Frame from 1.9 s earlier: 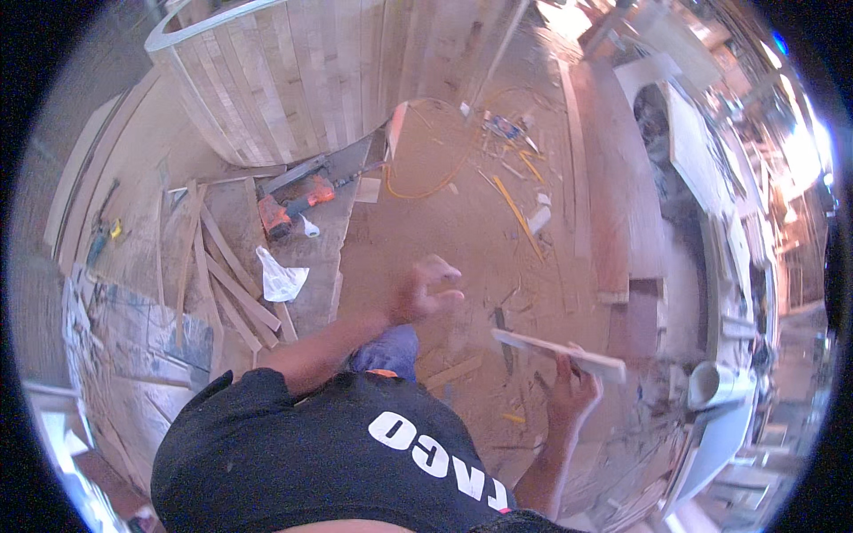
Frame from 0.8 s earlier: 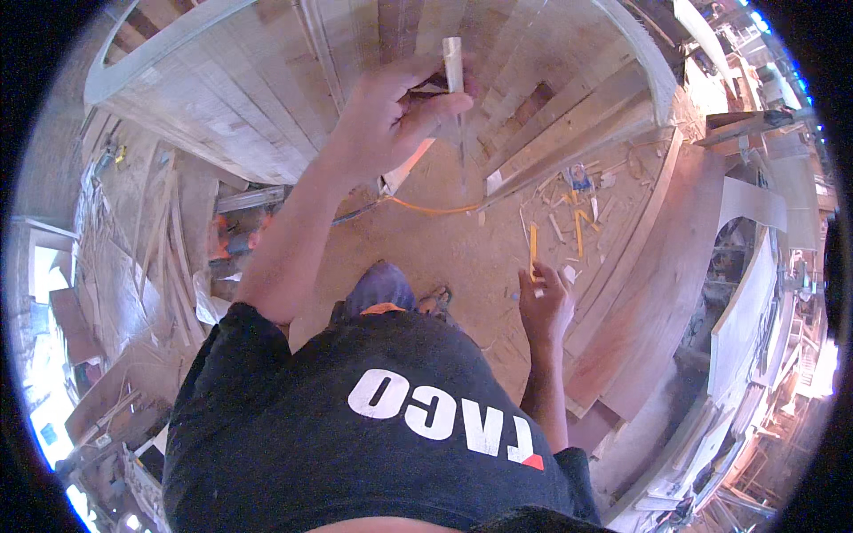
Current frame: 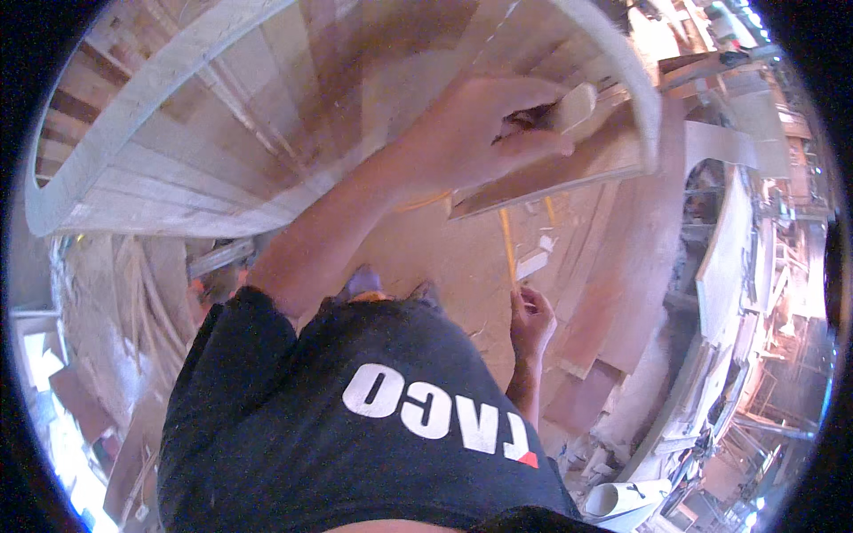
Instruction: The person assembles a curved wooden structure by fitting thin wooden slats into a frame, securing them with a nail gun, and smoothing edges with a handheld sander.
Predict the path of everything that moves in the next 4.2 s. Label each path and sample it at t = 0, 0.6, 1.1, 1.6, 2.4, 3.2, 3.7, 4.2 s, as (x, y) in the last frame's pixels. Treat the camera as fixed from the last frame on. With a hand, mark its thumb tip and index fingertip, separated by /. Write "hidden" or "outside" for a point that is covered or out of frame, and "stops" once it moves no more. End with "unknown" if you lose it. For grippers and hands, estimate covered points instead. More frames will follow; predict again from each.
thin wooden slat: (549, 125) (590, 141) (598, 146) (595, 149) (606, 147) (607, 155) (608, 148) (602, 150)
left hand: (568, 152)/(566, 109) (580, 165)/(580, 125) (583, 164)/(587, 130) (585, 172)/(591, 135) (583, 184)/(612, 135) (580, 197)/(625, 144) (581, 196)/(617, 138) (579, 198)/(616, 139)
right hand: (518, 293)/(524, 292) (705, 113)/(708, 87) (633, 116)/(636, 60) (636, 127)/(633, 56) (651, 115)/(648, 78) (630, 130)/(644, 78) (662, 110)/(645, 79) (637, 120)/(642, 73)

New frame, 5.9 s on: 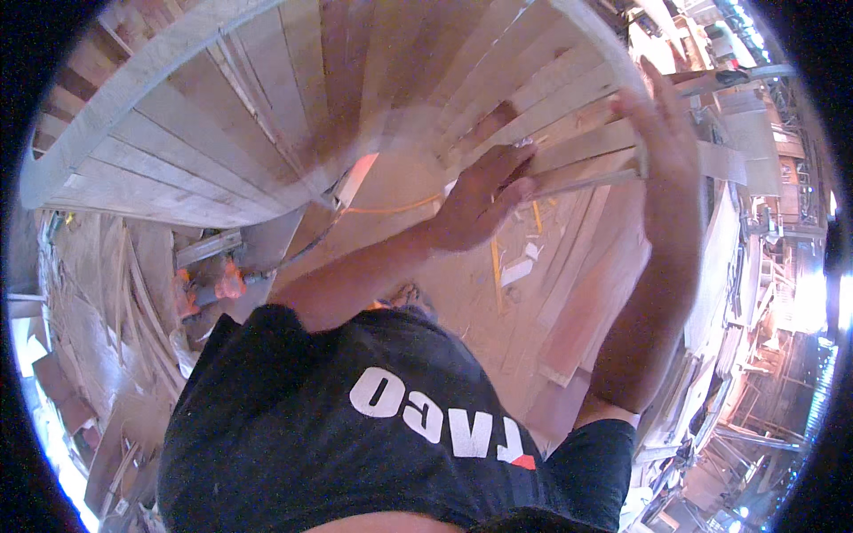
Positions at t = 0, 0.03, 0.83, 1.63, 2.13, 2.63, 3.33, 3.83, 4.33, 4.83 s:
thin wooden slat: (553, 156) (560, 154) (547, 157) (165, 426) (157, 434) (179, 445) (167, 439) stops
white plastic glue bag: hidden hidden (194, 374) (193, 366) (192, 364) (201, 351) (190, 431) (185, 431) (181, 432) (168, 427)
left hand: (527, 184)/(532, 153) (531, 184)/(535, 152) (540, 173)/(534, 137) (168, 431)/(164, 408) (151, 433)/(159, 426) (168, 430)/(175, 427) (167, 428)/(170, 424) (166, 427)/(168, 425) (165, 426)/(168, 423) (143, 426)/(151, 415)
right hand: (633, 95)/(646, 68) (634, 94)/(641, 67) (630, 92)/(632, 60) (538, 158)/(553, 114) (185, 350)/(193, 324) (186, 336)/(191, 314) (164, 415)/(165, 405) (160, 419)/(162, 406) (157, 422)/(158, 408) (143, 419)/(144, 405)

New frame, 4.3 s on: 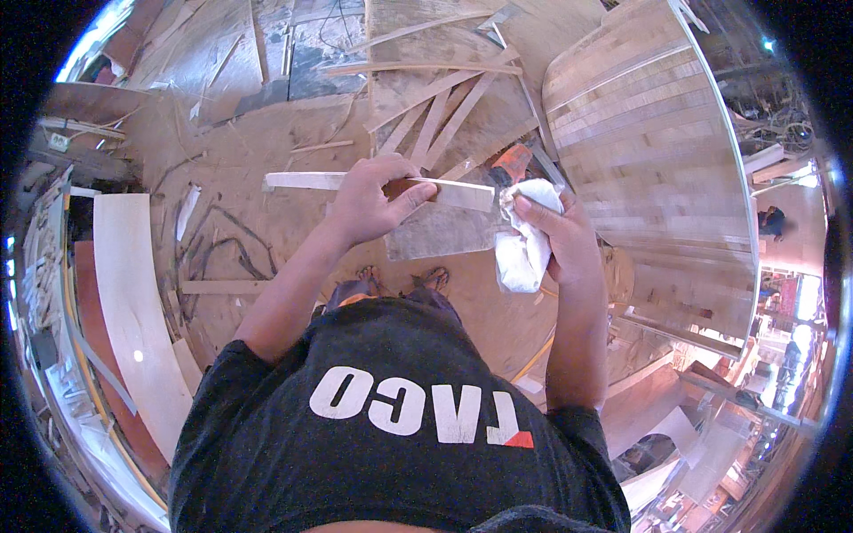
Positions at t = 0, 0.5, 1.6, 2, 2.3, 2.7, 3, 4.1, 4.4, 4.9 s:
thin wooden slat: (380, 184) (371, 183) (391, 195) (393, 195) (390, 196) (340, 172) (347, 172) (390, 157) (401, 149) (405, 127)
white plastic glue bag: (525, 239) (512, 215) (457, 172) (481, 141) (466, 162) (518, 196) (517, 202) (456, 113) (456, 127) (432, 162)
left hand: (428, 189)/(420, 190) (392, 144)/(410, 156) (409, 144)/(423, 152) (411, 145)/(427, 152) (410, 140)/(423, 148) (332, 99)/(348, 104) (339, 151)/(361, 157) (363, 191)/(385, 178) (371, 183)/(393, 172) (378, 168)/(401, 160)
right hand: (518, 198)/(515, 191) (513, 173)/(507, 167) (448, 135)/(456, 136) (479, 100)/(484, 100) (460, 124)/(466, 125) (521, 155)/(523, 150) (520, 161)/(521, 152) (449, 63)/(464, 66) (445, 80)/(453, 88) (418, 124)/(430, 124)

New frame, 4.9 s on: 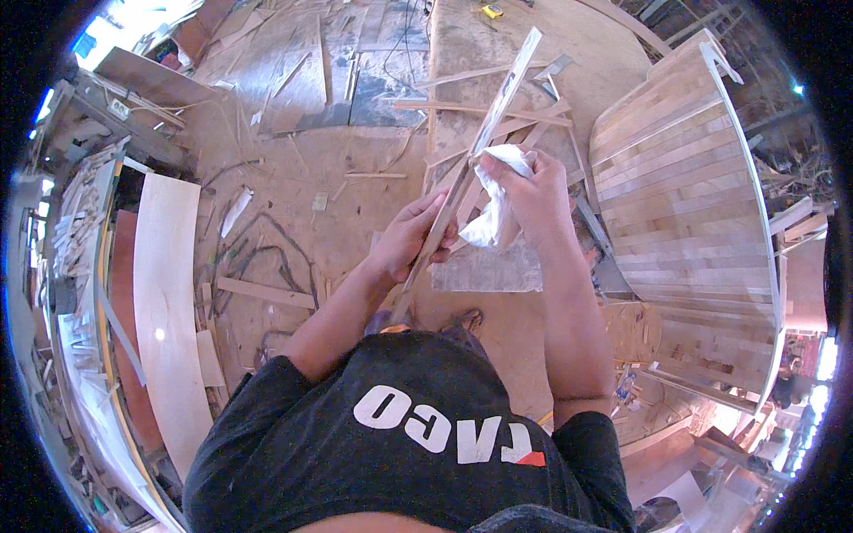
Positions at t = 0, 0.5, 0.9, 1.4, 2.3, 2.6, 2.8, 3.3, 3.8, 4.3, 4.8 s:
thin wooden slat: (469, 164) (470, 145) (454, 140) (434, 136) (400, 132) (382, 145) (385, 146) (381, 149) (386, 98) (644, 238) (719, 349)
white plastic glue bag: (493, 197) (480, 221) (467, 245) (463, 264) (475, 258) (465, 252) (458, 249) (458, 248) (492, 240) stops
left hand: (442, 197)/(462, 194) (449, 177)/(471, 174) (440, 152)/(464, 153) (426, 117)/(443, 130) (384, 109)/(404, 121) (359, 124)/(375, 133) (362, 124)/(379, 136) (368, 130)/(375, 136) (382, 113)/(400, 108) (628, 257)/(635, 259) (694, 352)/(695, 356)
right hand: (483, 162)/(492, 164) (467, 190)/(474, 186) (450, 215)/(456, 210) (442, 238)/(449, 234) (455, 234)/(461, 228) (452, 228)/(457, 221) (447, 222)/(452, 214) (448, 223)/(455, 213) (520, 215)/(549, 197) (736, 410)/(744, 405) (794, 435)/(799, 428)

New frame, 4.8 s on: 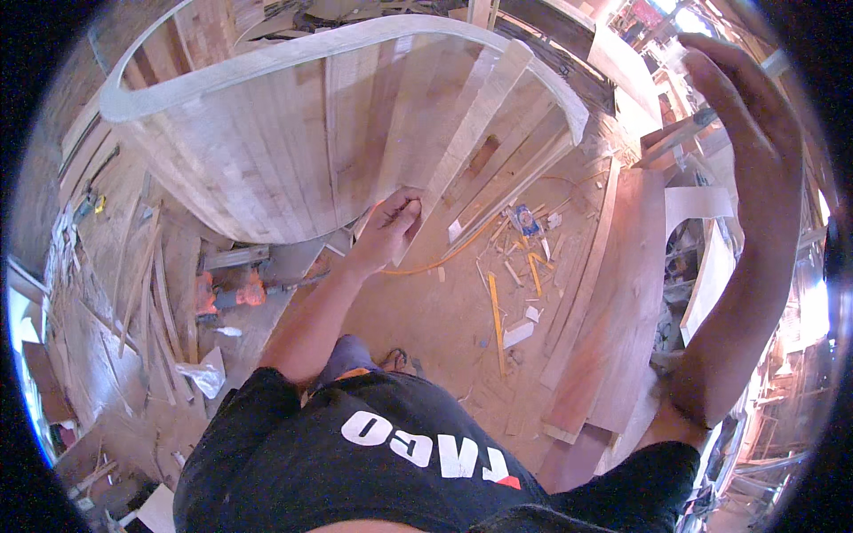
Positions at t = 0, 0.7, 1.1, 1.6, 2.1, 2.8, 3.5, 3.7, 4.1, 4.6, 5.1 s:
thin wooden slat: (454, 153) (513, 162) (517, 184) (522, 191) (534, 169) stops
left hand: (425, 205)/(436, 202) (482, 198)/(491, 201) (483, 212)/(490, 215) (482, 218)/(487, 219) (505, 195)/(512, 179) (563, 211)/(562, 152) (555, 219)/(562, 156) (554, 217)/(561, 154) (553, 215)/(561, 150) (552, 213)/(562, 147) (559, 211)/(562, 142)
right hand: (708, 69)/(698, 46) (590, 89)/(592, 82) (588, 117)/(594, 105) (581, 131)/(581, 117) (569, 129)/(579, 95) (573, 131)/(577, 97) (575, 128)/(573, 88) (576, 130)/(575, 91) (582, 138)/(588, 108) (579, 139)/(590, 109) (581, 122)/(581, 104)

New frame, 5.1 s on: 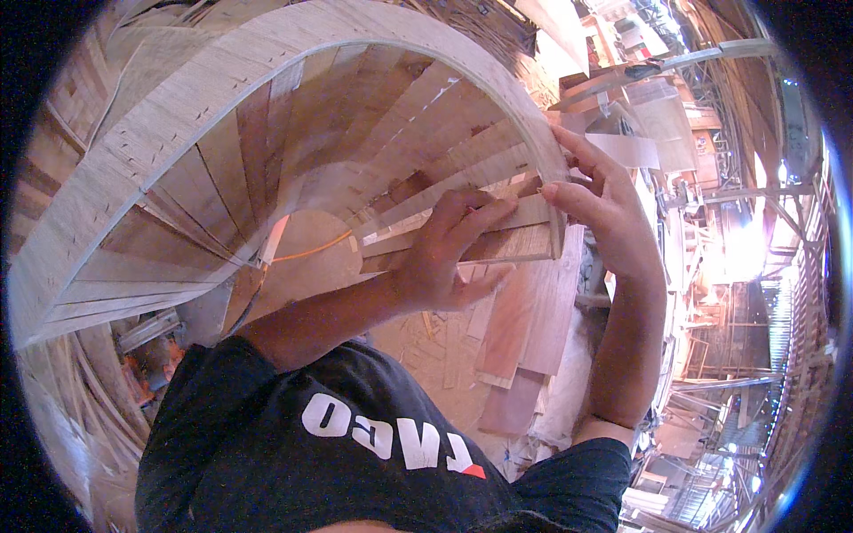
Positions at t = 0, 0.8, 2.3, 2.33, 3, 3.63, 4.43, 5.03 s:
left hand: (500, 269)/(516, 200) (473, 239)/(480, 196) (480, 260)/(501, 210) (478, 260)/(500, 211) (479, 255)/(495, 208) (479, 255)/(496, 212) (493, 268)/(486, 199) (533, 265)/(521, 186)
right hand: (552, 184)/(547, 135) (539, 184)/(538, 124) (548, 200)/(504, 153) (549, 200)/(504, 153) (571, 205)/(507, 155) (551, 206)/(503, 155) (548, 200)/(554, 125) (554, 207)/(549, 122)

